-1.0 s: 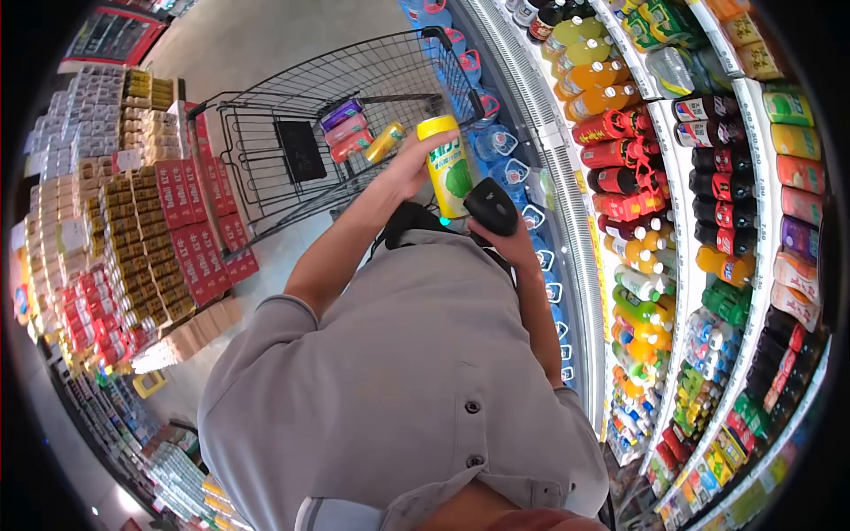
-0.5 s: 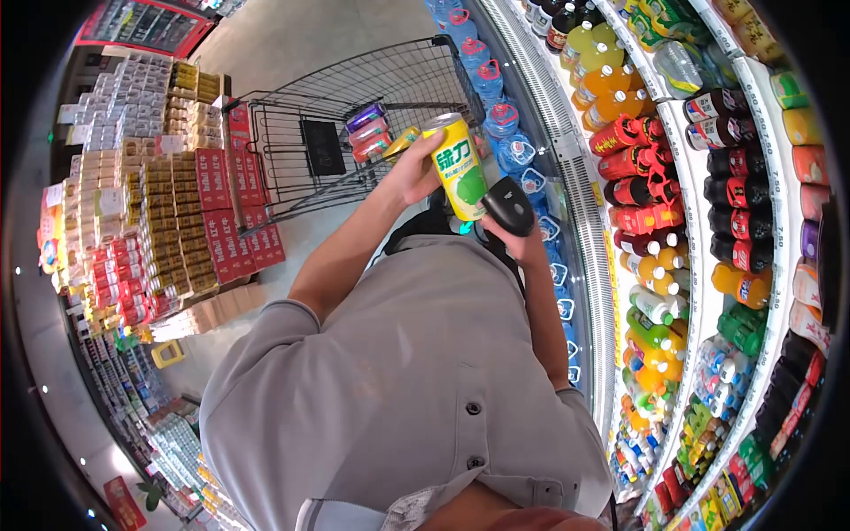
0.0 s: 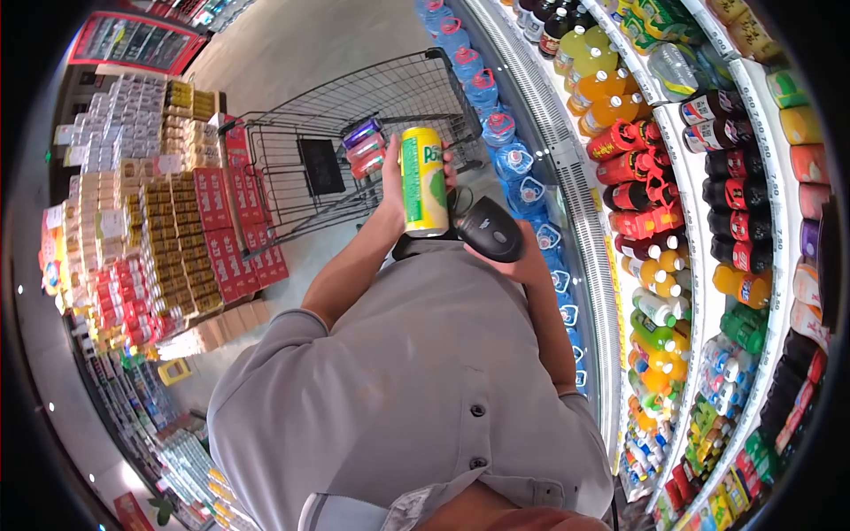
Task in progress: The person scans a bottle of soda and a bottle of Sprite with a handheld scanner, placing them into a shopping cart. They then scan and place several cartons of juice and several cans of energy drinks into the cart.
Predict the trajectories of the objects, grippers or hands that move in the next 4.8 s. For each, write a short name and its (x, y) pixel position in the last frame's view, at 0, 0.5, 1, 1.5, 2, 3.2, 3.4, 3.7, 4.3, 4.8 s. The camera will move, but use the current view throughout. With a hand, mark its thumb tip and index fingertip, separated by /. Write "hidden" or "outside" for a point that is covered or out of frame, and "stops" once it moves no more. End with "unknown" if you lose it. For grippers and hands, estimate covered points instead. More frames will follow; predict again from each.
yellow and green drink can: (424, 182) (399, 160) (389, 151) (380, 163) (373, 146) (394, 180) (416, 167) stops
black handheld barcode scanner: (490, 230) (454, 187) (442, 180) (444, 187) (433, 153) (470, 168) (497, 209) (516, 230) (596, 269) (610, 312)
left hand: (396, 133)/(447, 140) (386, 105)/(426, 122) (359, 107)/(405, 109) (365, 125)/(415, 136) (366, 105)/(409, 123) (413, 172)/(412, 150) (428, 161)/(434, 158) (428, 136)/(433, 139) unknown
right hand: (471, 252)/(479, 230) (449, 211)/(448, 187) (435, 205)/(438, 187) (439, 210)/(445, 189) (425, 175)/(436, 157) (450, 181)/(467, 175) (472, 220)/(489, 217) (490, 236)/(504, 232) (575, 277)/(588, 262) (594, 320)/(603, 305)

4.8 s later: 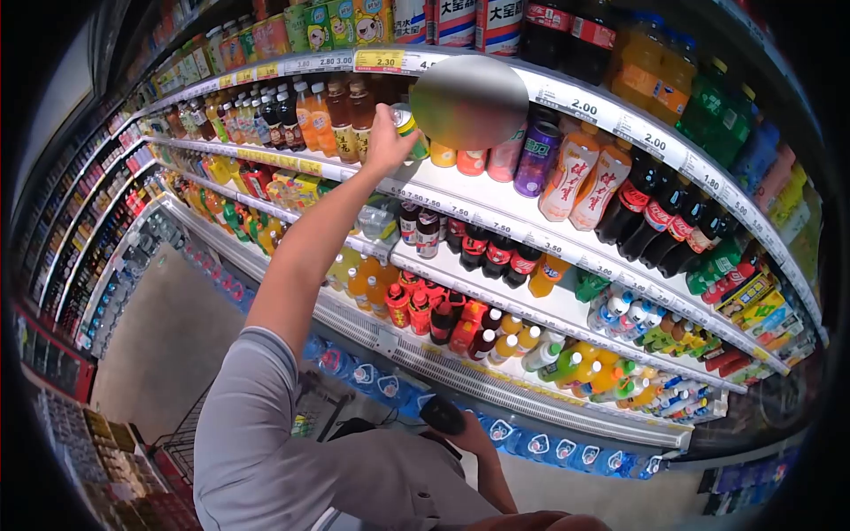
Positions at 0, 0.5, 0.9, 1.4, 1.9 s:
yellow and green drink can: (409, 133) (337, 244) (283, 375) (241, 407) (240, 435)
black handheld barcode scanner: (442, 416) (422, 401) (381, 403) (281, 412) (245, 417)
left hand: (417, 132)/(392, 112) (311, 221)/(332, 215) (251, 340)/(292, 336) (206, 375)/(229, 379) (214, 406)/(233, 412)
right hand: (432, 430)/(436, 416) (415, 420)/(418, 407) (369, 424)/(373, 402) (277, 429)/(278, 411) (246, 427)/(247, 416)

